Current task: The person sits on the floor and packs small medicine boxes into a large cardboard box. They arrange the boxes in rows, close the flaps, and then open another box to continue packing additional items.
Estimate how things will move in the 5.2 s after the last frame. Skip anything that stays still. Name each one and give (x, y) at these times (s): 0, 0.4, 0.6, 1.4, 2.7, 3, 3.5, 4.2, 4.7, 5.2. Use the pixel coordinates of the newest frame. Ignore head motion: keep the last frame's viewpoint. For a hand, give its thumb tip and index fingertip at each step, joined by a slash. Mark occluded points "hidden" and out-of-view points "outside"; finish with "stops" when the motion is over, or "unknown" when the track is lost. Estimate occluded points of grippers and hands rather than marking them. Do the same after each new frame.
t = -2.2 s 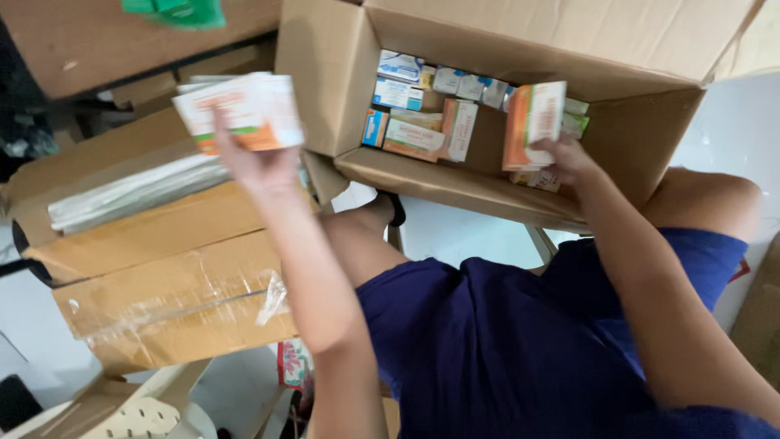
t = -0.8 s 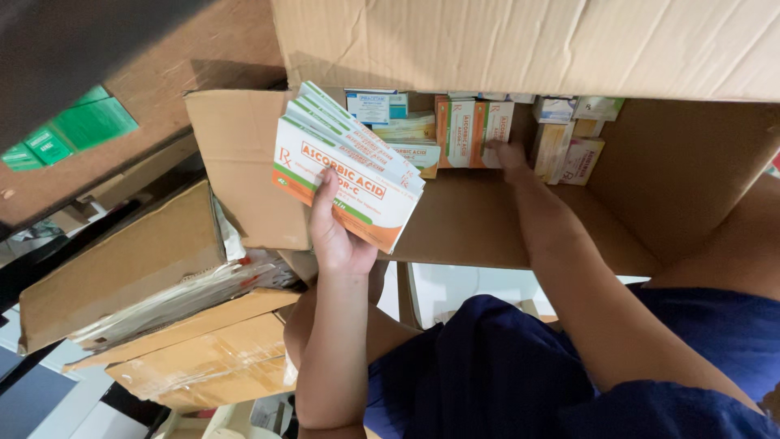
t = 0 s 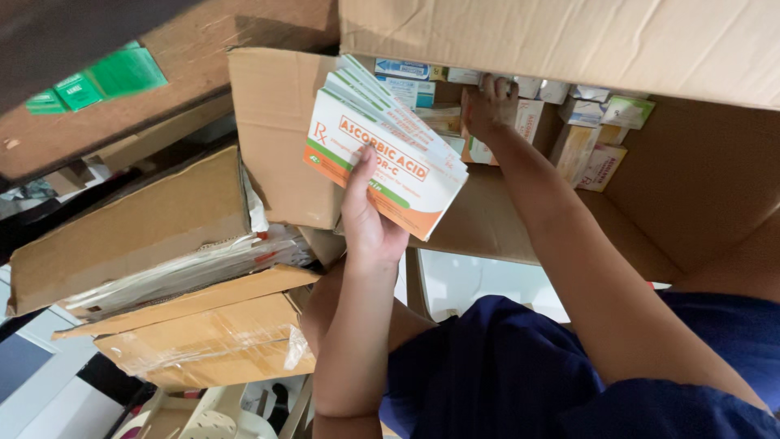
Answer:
thick stack of ascorbic acid boxes: (384, 151) (380, 145) (386, 149) (425, 178) (596, 245) (598, 235) (614, 231) (586, 169) (584, 162) (571, 178)
left hand: (366, 156)/(374, 128) (368, 154)/(376, 126) (371, 154)/(379, 127) (390, 157)/(394, 128) (498, 177)/(457, 124) (483, 176)/(447, 124) (485, 178)/(451, 128) stops
right hand: (467, 107)/(473, 88) (470, 119)/(470, 95) (471, 127)/(474, 101) (511, 141)/(517, 134) (544, 169)/(570, 158) (550, 173)/(570, 158) (548, 169)/(594, 146) (520, 158)/(571, 148) (549, 144)/(572, 125) (546, 126)/(550, 103)

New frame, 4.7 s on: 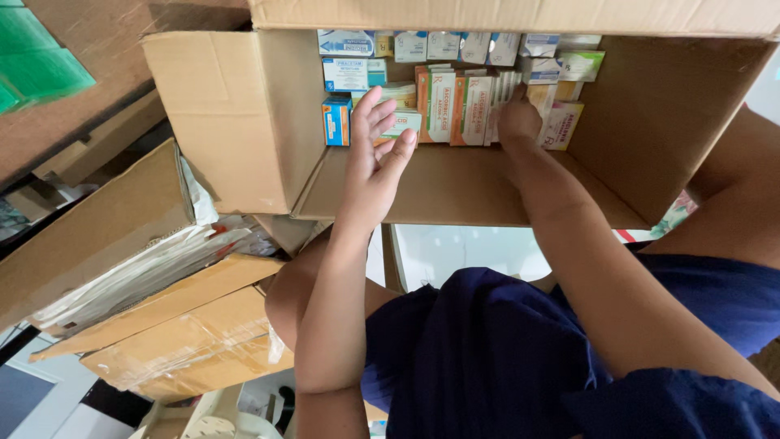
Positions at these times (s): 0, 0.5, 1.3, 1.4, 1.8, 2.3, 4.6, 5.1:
thick stack of ascorbic acid boxes: (503, 100) (497, 119) (495, 112) stops
long cardboard box with white sheets: (134, 254) (134, 254) (134, 254) (134, 254) (134, 254) (134, 254) (104, 288) (117, 279)
left hand: (411, 134)/(377, 92) (410, 133)/(375, 90) (408, 139)/(372, 94) (405, 139)/(370, 94) (391, 128)/(357, 87) (396, 131)/(360, 89) (87, 235)/(54, 226) (105, 231)/(69, 216)
right hand: (507, 108)/(527, 85) (502, 90)/(503, 66) (472, 104)/(463, 68) (471, 104)/(464, 71) (464, 94)/(463, 66) (447, 96)/(435, 69) unknown

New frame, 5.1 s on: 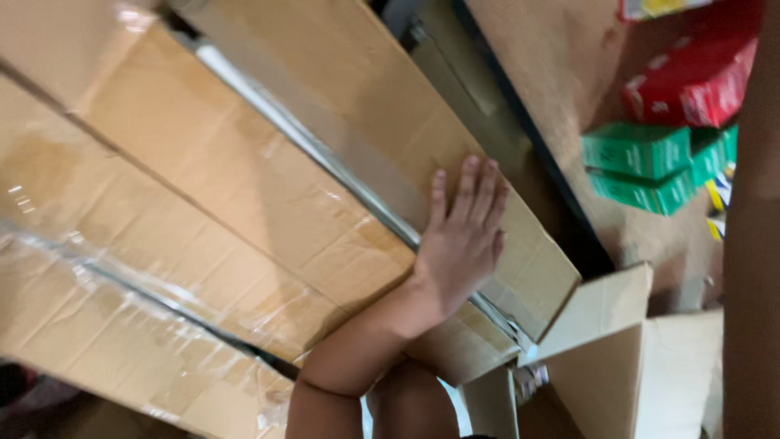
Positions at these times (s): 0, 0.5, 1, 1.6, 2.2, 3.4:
small stack of ascorbic acid boxes: hidden hidden (590, 403) (510, 377) (512, 359) (507, 309)
long cardboard box with white sheets: (347, 183) (344, 181) (394, 210) (376, 197) stops
left hand: (500, 232)/(500, 179) (500, 228)/(497, 177) (493, 215)/(508, 165) (596, 354)/(600, 311) (571, 429)/(594, 397) (585, 438)/(606, 397)

